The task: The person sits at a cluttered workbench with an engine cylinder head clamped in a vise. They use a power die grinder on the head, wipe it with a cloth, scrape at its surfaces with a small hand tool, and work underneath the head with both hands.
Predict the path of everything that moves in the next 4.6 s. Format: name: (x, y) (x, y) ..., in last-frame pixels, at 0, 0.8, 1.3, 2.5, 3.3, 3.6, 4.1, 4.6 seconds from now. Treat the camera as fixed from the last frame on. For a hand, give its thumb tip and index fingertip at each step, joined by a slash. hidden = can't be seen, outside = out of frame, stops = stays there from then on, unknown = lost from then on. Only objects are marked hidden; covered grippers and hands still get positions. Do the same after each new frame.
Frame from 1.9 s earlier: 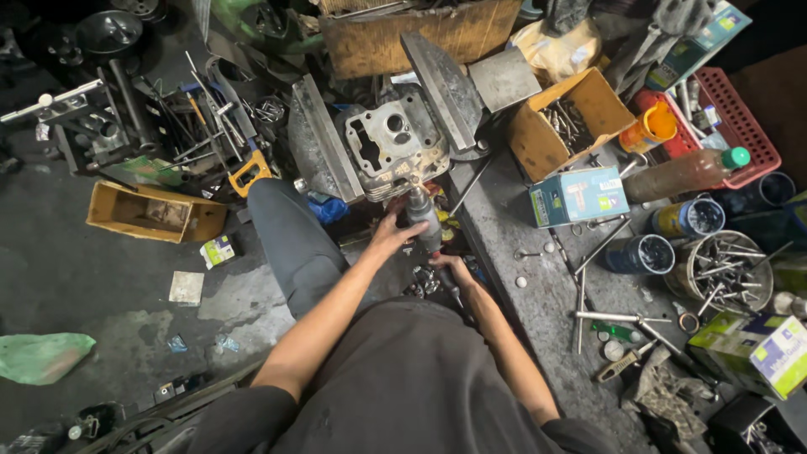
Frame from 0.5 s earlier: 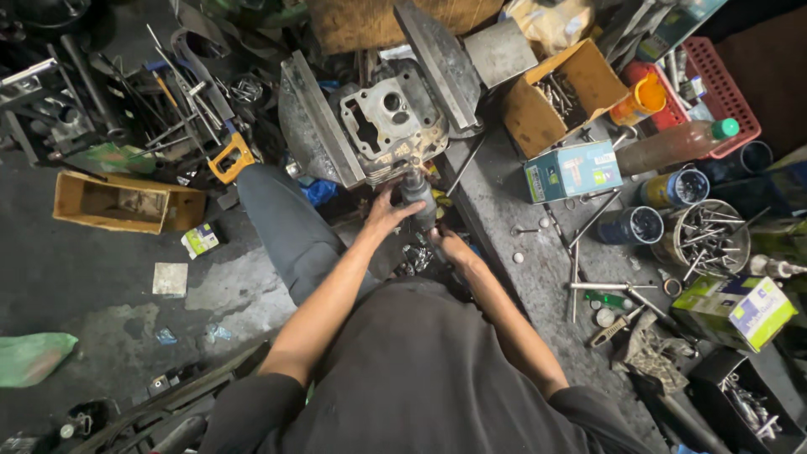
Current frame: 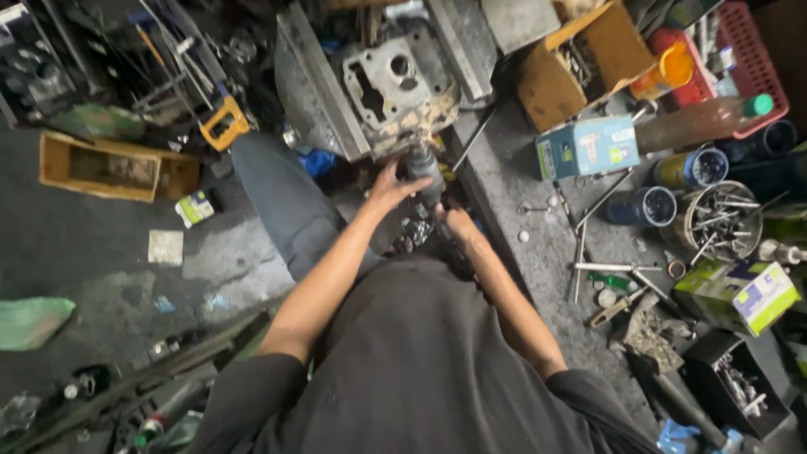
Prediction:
gray electric drill: (426, 177) (441, 182) (448, 181) (456, 185) (448, 188) (447, 196) (442, 194) (439, 189)
left hand: (430, 183)/(416, 149) (446, 193)/(425, 154) (452, 192)/(426, 153) (461, 195)/(440, 159) (454, 201)/(433, 163) (453, 207)/(435, 170) (447, 206)/(429, 168) (442, 201)/(424, 164)
right hand: (435, 204)/(436, 194) (451, 215)/(450, 205) (458, 214)/(454, 206) (464, 217)/(463, 204) (456, 221)/(453, 218) (458, 225)/(459, 212) (454, 226)/(454, 212) (450, 222)/(449, 208)

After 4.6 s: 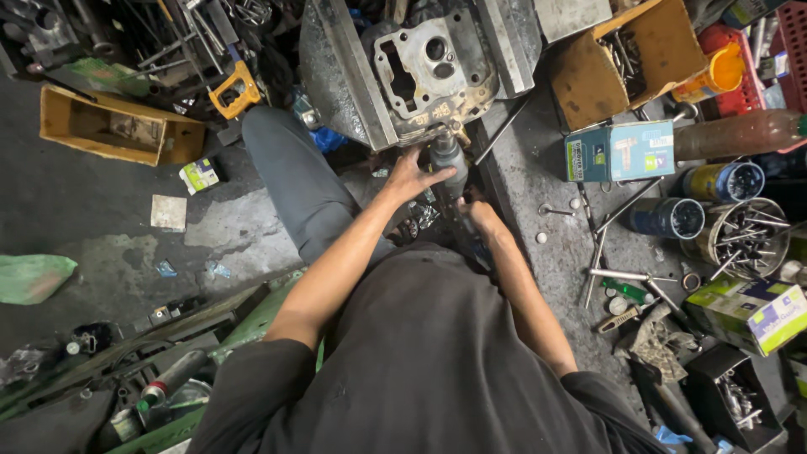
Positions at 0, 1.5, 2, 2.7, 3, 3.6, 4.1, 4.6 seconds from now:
gray electric drill: (449, 165) (413, 157) (399, 162) (389, 164) (388, 163) (384, 167) (374, 169) (351, 182)
left hand: (452, 175)/(435, 135) (422, 170)/(406, 127) (405, 176)/(392, 135) (396, 178)/(384, 139) (396, 179)/(382, 138) (395, 181)/(381, 143) (388, 182)/(370, 151) (367, 192)/(355, 168)
right hand: (457, 203)/(457, 189) (435, 205)/(430, 196) (421, 211)/(419, 205) (413, 212)/(415, 207) (415, 211)/(413, 207) (414, 219)/(412, 211) (407, 216)/(405, 210) (392, 214)/(384, 221)

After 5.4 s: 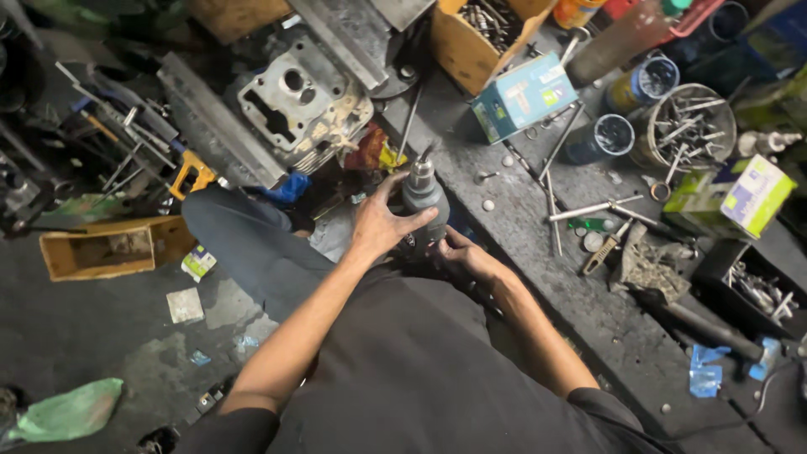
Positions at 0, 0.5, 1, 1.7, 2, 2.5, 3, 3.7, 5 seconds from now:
gray electric drill: (426, 212) (496, 247) (617, 185) (639, 125) stops
dirty gray cloth rag: (652, 266) (652, 266) (652, 266) (652, 266) (652, 266) (652, 266) (652, 266) (690, 219) (293, 5)
left hand: (433, 216)/(409, 174) (451, 262)/(457, 217) (413, 243)/(422, 228) (312, 118)/(308, 102) (289, 83)/(287, 63) (278, 88)/(280, 49) (319, 56)/(325, 23) (545, 150)/(555, 114) (250, 58)/(226, 44)
right hand: (438, 249)/(429, 230) (456, 301)/(453, 281) (560, 229)/(548, 230) (400, 125)/(369, 124) (382, 120)/(360, 121) (360, 102)/(331, 99) (350, 108)/(352, 91) (672, 241)/(693, 230) (348, 91)/(316, 34)

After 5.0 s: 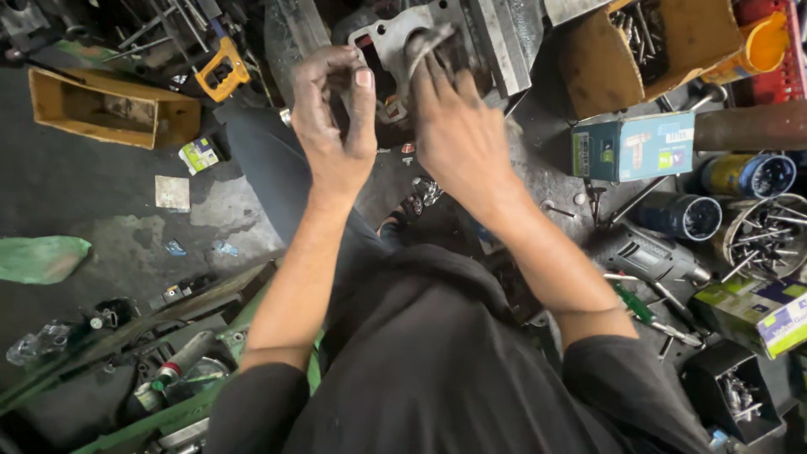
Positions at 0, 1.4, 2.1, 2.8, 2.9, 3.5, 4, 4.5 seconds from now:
dirty gray cloth rag: (431, 48) (570, 158) (497, 114) (502, 125) (504, 123) (502, 126) (480, 276) (527, 288)
left hand: (367, 72)/(351, 54) (439, 122)/(432, 114) (456, 130)/(449, 123) (469, 144)/(460, 136) (470, 138)/(461, 131) (474, 146)/(466, 135) (477, 208)/(467, 186) (401, 242)/(394, 229)
right hand: (438, 125)/(434, 67) (507, 180)/(487, 133) (539, 147)/(506, 119) (560, 137)/(537, 116) (563, 157)/(561, 146) (556, 152)/(566, 140) (503, 299)/(513, 288) (504, 312)/(517, 284)

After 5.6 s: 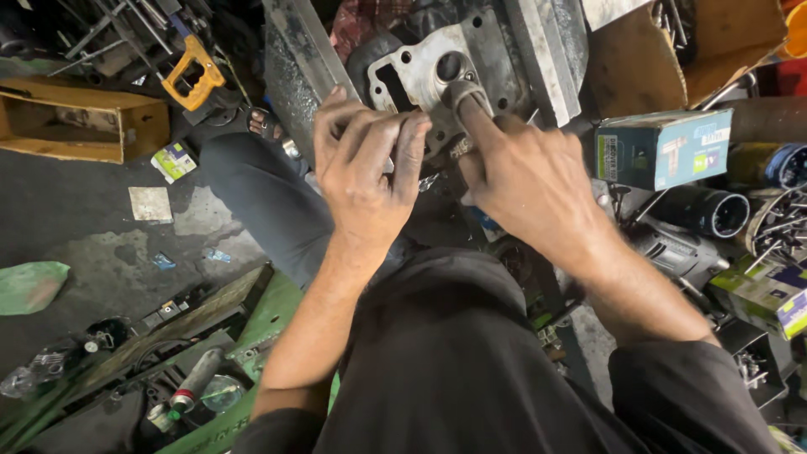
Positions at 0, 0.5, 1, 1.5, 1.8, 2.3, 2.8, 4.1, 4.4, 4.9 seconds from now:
dirty gray cloth rag: (464, 98) (480, 101) (468, 136) (458, 165) (489, 249) (488, 275) (458, 229) (505, 295) (412, 259) (448, 251)
left hand: (424, 120)/(415, 119) (420, 117)/(416, 116) (430, 116)/(428, 110) (421, 123)/(417, 116) (397, 127)/(392, 122) (432, 276)/(430, 264) (421, 237)/(415, 217) (273, 181)/(278, 187) (386, 265)/(385, 232) (427, 274)/(428, 244)
right hand: (489, 154)/(488, 104) (534, 134)/(478, 95) (538, 157)/(524, 140) (459, 132)/(450, 130) (492, 224)/(487, 201) (497, 304)/(515, 276) (496, 255)/(501, 254) (463, 289)/(438, 267) (414, 269)/(410, 252) (449, 263)/(455, 239)

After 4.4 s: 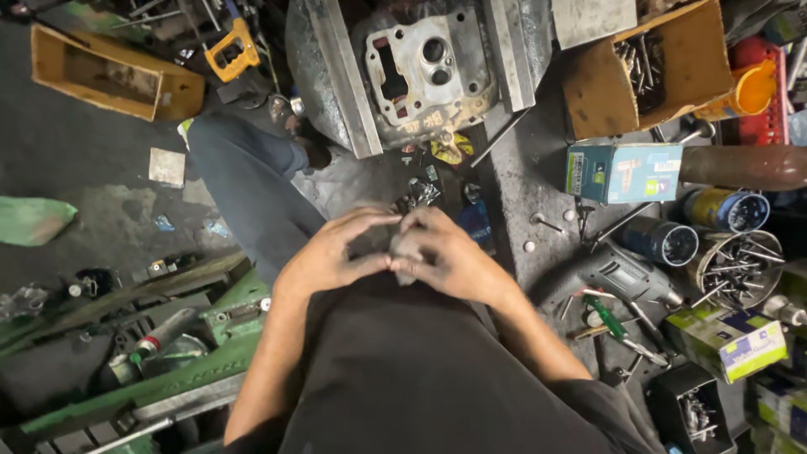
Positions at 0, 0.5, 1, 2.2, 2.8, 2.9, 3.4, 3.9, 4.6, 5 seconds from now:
dirty gray cloth rag: (409, 252) (443, 249) (482, 278) (476, 257) (569, 311) (610, 320) (568, 226) (590, 255) (536, 213) (450, 288)
left hand: (384, 255)/(389, 224) (420, 264)/(425, 238) (416, 207)/(416, 201) (445, 155)/(438, 143) (474, 304)/(460, 252) (460, 240)/(441, 198) (450, 135)/(447, 101) (450, 134)/(451, 94) (435, 86)/(411, 30) (420, 153)/(413, 124)
right hand: (408, 260)/(408, 244) (442, 263)/(451, 242) (483, 276)/(482, 254) (485, 304)/(471, 319) (598, 324)/(602, 282) (636, 303)/(652, 274) (589, 257)/(582, 233) (635, 313)/(586, 268) (537, 248)/(539, 233) (462, 308)/(459, 294)

